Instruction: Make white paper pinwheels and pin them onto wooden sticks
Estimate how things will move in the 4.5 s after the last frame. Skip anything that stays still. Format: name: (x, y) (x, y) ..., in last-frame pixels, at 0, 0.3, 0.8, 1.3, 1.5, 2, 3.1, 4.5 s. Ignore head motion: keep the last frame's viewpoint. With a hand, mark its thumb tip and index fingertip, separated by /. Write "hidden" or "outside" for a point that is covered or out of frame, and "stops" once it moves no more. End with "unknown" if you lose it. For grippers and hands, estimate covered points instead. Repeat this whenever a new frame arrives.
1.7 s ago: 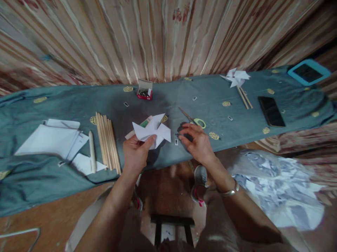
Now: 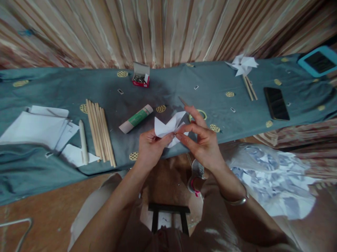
right hand: (177, 135)/(177, 136) (177, 135)/(177, 136) (177, 134)/(177, 135) (177, 133)/(178, 135) (176, 133)/(181, 125) (179, 133)/(178, 131) (174, 133)/(177, 135) (173, 133)/(173, 133)

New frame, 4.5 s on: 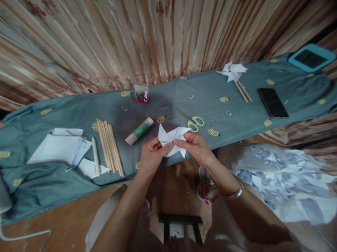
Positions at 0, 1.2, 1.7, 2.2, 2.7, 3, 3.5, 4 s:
white paper pinwheel: (173, 141) (176, 138) (179, 137) (177, 154) (174, 161) (173, 159) (173, 162) (174, 162)
wooden stick: hidden hidden (118, 149) (151, 161) (165, 165) (168, 166) (170, 169) (170, 169)
small metal thumbtack: (173, 142) (176, 138) (179, 137) (179, 154) hidden hidden hidden hidden
left hand: (178, 145)/(172, 138) (119, 145)/(116, 138) (118, 143)/(117, 137) (156, 158)/(153, 155) (170, 165)/(166, 166) (173, 165)/(166, 173) (175, 166)/(166, 173) (175, 168)/(166, 175)
right hand: (172, 141)/(173, 142) (177, 139)/(178, 138) (179, 137)/(181, 138) (180, 156)/(178, 151) (179, 160)/(176, 160) (184, 158)/(179, 156) (188, 160)/(184, 156) (188, 159)/(183, 154)

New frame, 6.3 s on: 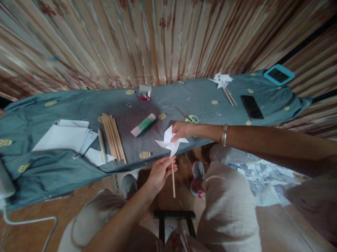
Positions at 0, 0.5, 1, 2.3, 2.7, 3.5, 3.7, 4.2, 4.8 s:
white paper pinwheel: (172, 141) (172, 142) (172, 141) (174, 132) (165, 115) (163, 101) (167, 103) (179, 109) (178, 108)
wooden stick: (173, 170) (175, 170) (175, 169) (175, 163) (170, 144) (168, 127) (170, 130) (175, 135) (173, 134)
small metal thumbtack: hidden hidden hidden (174, 132) (165, 115) (163, 101) (167, 103) (178, 110) (177, 108)
left hand: (176, 158)/(175, 158) (175, 158)/(177, 158) (178, 157)/(177, 158) (179, 150)/(178, 150) (173, 133)/(171, 134) (171, 124)/(169, 125) (173, 128)/(170, 127) (179, 133)/(175, 132) (178, 132)/(175, 132)
right hand: (172, 143)/(173, 140) (172, 143)/(174, 142) (172, 143)/(176, 141) (173, 121)/(173, 128) (183, 119)/(178, 128) (166, 139)/(169, 142) (184, 120)/(184, 127) (193, 109)/(192, 112) (189, 113)/(189, 119)

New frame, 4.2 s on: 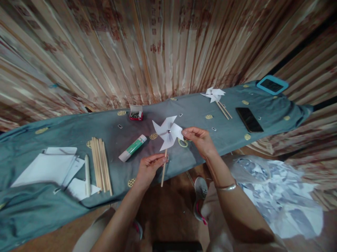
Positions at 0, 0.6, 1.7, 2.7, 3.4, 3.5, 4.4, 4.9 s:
white paper pinwheel: (168, 132) (167, 131) (174, 135) (169, 135) (170, 135) (170, 136) (165, 141) (166, 142)
wooden stick: (165, 160) (164, 158) (167, 161) (160, 153) (157, 151) (156, 152) (150, 152) (150, 156)
small metal thumbtack: (168, 132) (167, 130) (174, 135) (171, 134) (172, 133) (172, 134) (165, 141) (166, 142)
left hand: (169, 158)/(167, 155) (168, 157)/(166, 155) (172, 161)/(168, 159) (161, 157)/(162, 156) (157, 155)/(159, 154) (156, 154)/(159, 154) (150, 156)/(155, 148) (156, 153)/(151, 141)
right hand: (182, 133)/(183, 134) (178, 137)/(180, 141) (176, 136)/(175, 135) (170, 135)/(171, 134) (171, 134)/(171, 129) (170, 134)/(171, 130) (164, 142)/(165, 139) (166, 144)/(167, 140)

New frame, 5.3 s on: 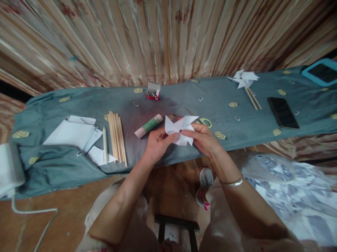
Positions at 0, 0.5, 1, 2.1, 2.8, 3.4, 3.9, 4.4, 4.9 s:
white paper pinwheel: (180, 130) (179, 132) (173, 131) (171, 126) (170, 126) (169, 125) (173, 126) (175, 128) (176, 129)
small metal thumbtack: (180, 131) (179, 133) (173, 131) (174, 126) (184, 128) (180, 132) (177, 136) (178, 132) (178, 132)
left hand: (179, 133)/(179, 134) (177, 134)/(177, 135) (172, 131)/(172, 131) (173, 127)/(171, 127) (170, 127)/(168, 127) (170, 126)/(167, 126) (173, 129)/(171, 128) (176, 130)/(174, 129) (178, 132)/(176, 130)
right hand: (181, 132)/(180, 128) (178, 134)/(179, 132) (172, 131)/(173, 129) (176, 128)/(178, 121) (184, 129)/(184, 129) (184, 137)/(181, 125) (179, 138)/(177, 138) (181, 133)/(180, 136) (181, 131)/(180, 136)

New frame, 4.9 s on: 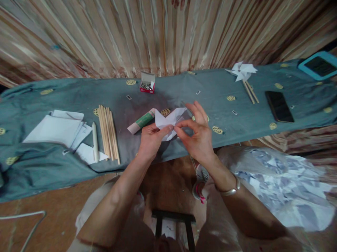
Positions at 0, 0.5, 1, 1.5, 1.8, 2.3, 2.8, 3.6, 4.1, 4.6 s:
white paper pinwheel: (172, 123) (172, 123) (168, 121) (154, 114) (156, 116) (157, 116) (158, 117) (159, 117) (161, 119) (171, 123)
small metal thumbtack: (174, 127) (174, 127) (176, 124) hidden hidden hidden hidden hidden hidden (180, 132)
left hand: (174, 126)/(171, 125) (174, 127)/(172, 126) (169, 123)/(167, 122) (155, 117)/(152, 116) (158, 120)/(155, 118) (159, 120)/(156, 119) (159, 120)/(157, 119) (161, 121)/(157, 120) (163, 122)/(160, 121) (171, 125)/(170, 127)
right hand: (177, 126)/(176, 131) (176, 127)/(175, 131) (178, 124)/(179, 125) (186, 126)/(182, 126) (182, 131)/(179, 131) (182, 135)/(179, 135) (177, 135)/(176, 137) (184, 134)/(181, 135) (184, 135)/(181, 137) (184, 132)/(183, 133)

